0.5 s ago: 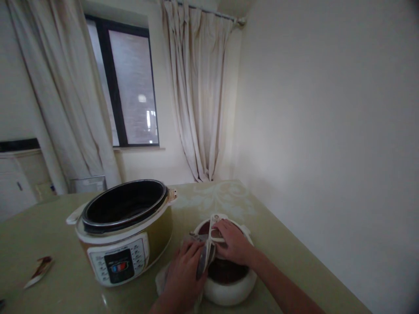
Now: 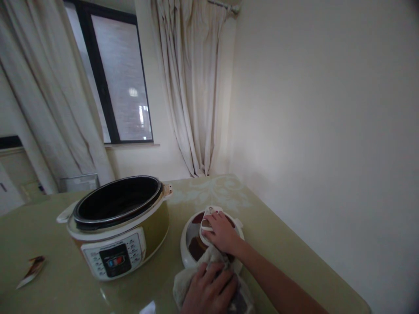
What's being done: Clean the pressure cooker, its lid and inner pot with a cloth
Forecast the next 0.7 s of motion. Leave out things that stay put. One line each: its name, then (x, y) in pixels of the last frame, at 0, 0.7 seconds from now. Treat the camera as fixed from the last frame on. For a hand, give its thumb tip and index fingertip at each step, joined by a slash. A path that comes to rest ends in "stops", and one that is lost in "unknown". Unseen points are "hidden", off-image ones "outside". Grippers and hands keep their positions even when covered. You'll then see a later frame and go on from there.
gray patterned cloth: (208, 281) (178, 264)
left hand: (232, 289)/(237, 279) (188, 245)/(187, 232)
right hand: (203, 232)/(203, 221) (198, 224)/(202, 216)

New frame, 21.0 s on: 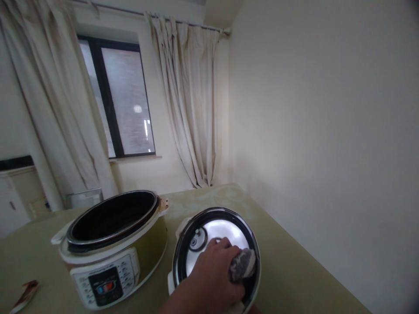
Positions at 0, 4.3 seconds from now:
gray patterned cloth: (241, 265) (222, 271)
left hand: (239, 291)/(242, 268) (212, 292)/(224, 271)

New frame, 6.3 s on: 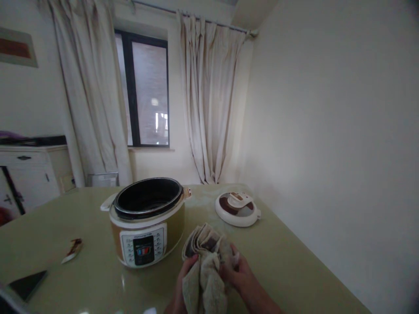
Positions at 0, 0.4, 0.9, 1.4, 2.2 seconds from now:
gray patterned cloth: (207, 266) (218, 267) (226, 270) (222, 275) (206, 280)
right hand: (220, 264)/(216, 243) (225, 252)/(230, 242) (224, 236)/(232, 232) (224, 252)/(229, 235) (235, 301)/(222, 265)

